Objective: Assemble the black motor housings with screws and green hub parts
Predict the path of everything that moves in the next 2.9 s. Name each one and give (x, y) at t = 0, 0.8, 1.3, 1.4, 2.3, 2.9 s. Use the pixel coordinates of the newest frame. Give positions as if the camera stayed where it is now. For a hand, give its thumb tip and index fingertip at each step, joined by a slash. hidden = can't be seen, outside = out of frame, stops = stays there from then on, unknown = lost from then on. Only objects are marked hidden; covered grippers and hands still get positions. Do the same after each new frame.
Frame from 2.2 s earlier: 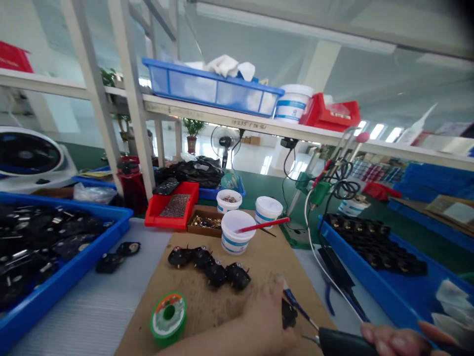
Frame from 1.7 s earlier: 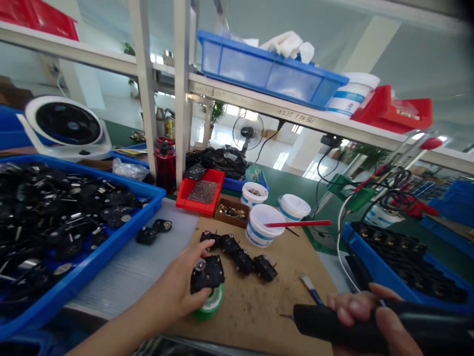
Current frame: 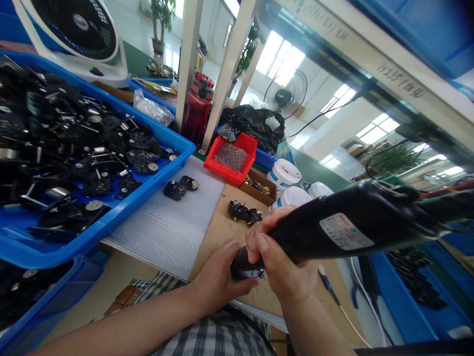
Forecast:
black electric screwdriver: (337, 223) (383, 226) (373, 224) (372, 223) (404, 256) (384, 258)
left hand: (253, 279)/(255, 259) (253, 274)/(256, 268) (254, 270)/(257, 266) (256, 271)/(258, 266) stops
right hand: (253, 238)/(267, 227) (342, 218)/(338, 206) (310, 220)/(321, 215) (309, 221)/(319, 217) (358, 248)/(355, 230) (326, 246)/(333, 244)

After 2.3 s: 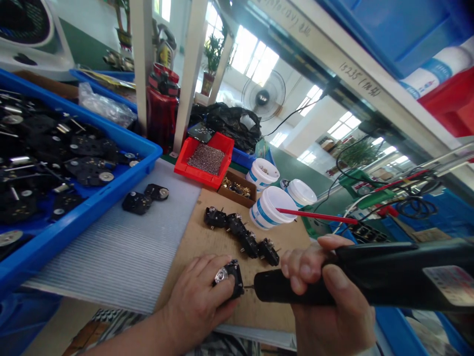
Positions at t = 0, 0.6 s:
black electric screwdriver: (378, 277) (357, 283)
right hand: (331, 267)/(327, 243) (297, 268)/(304, 263)

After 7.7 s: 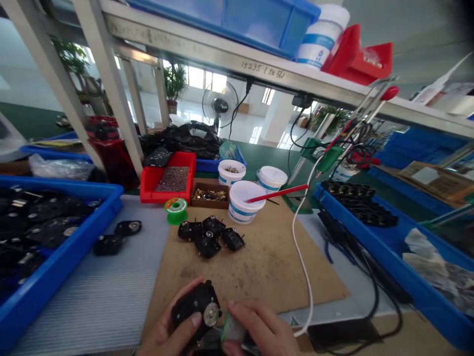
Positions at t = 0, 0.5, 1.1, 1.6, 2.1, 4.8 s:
right hand: (231, 343)/(225, 305) (229, 342)/(225, 307) (231, 342)/(227, 308) (229, 344)/(225, 309) (232, 319)/(229, 345) unknown

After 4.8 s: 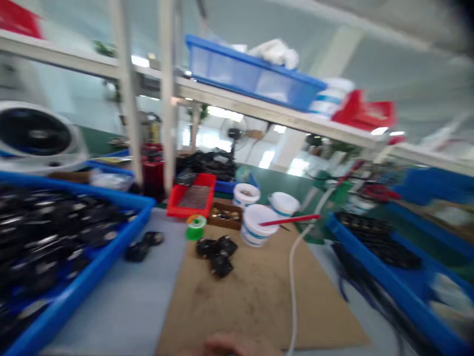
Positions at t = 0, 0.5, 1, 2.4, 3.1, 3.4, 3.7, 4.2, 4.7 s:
green-tipped connector with white cable: hidden (243, 325) (231, 351) (228, 350) (238, 337) (252, 311) (285, 271) (268, 302) (238, 341)
black motor housing: hidden hidden (199, 328) (200, 328) (211, 317) (241, 328) (269, 267) stops
black motor housing: (221, 264) (221, 264) (221, 264) (221, 264) (221, 264) (221, 264) (225, 262) (212, 294) (205, 325)

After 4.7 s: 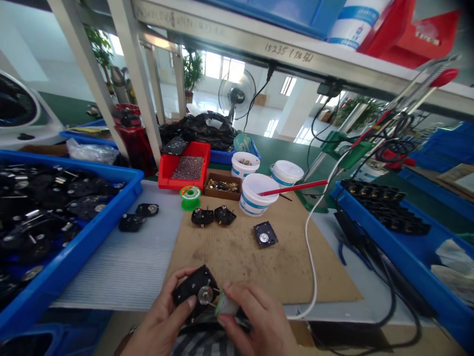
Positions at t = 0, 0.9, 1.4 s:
right hand: (225, 315)/(219, 292) (222, 317)/(217, 294) (224, 293)/(221, 312)

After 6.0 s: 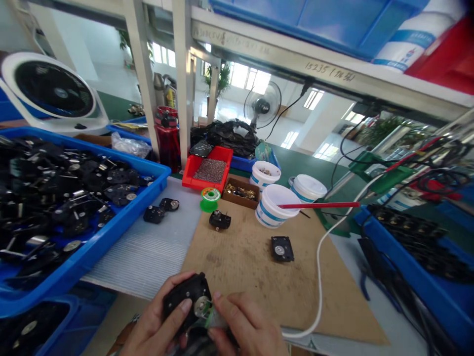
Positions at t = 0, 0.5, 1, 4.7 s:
green-tipped connector with white cable: (216, 317) (219, 313) (213, 308) (232, 318)
right hand: (219, 332)/(211, 299) (217, 323)/(214, 293) (216, 299)/(211, 316) (231, 329)/(229, 297)

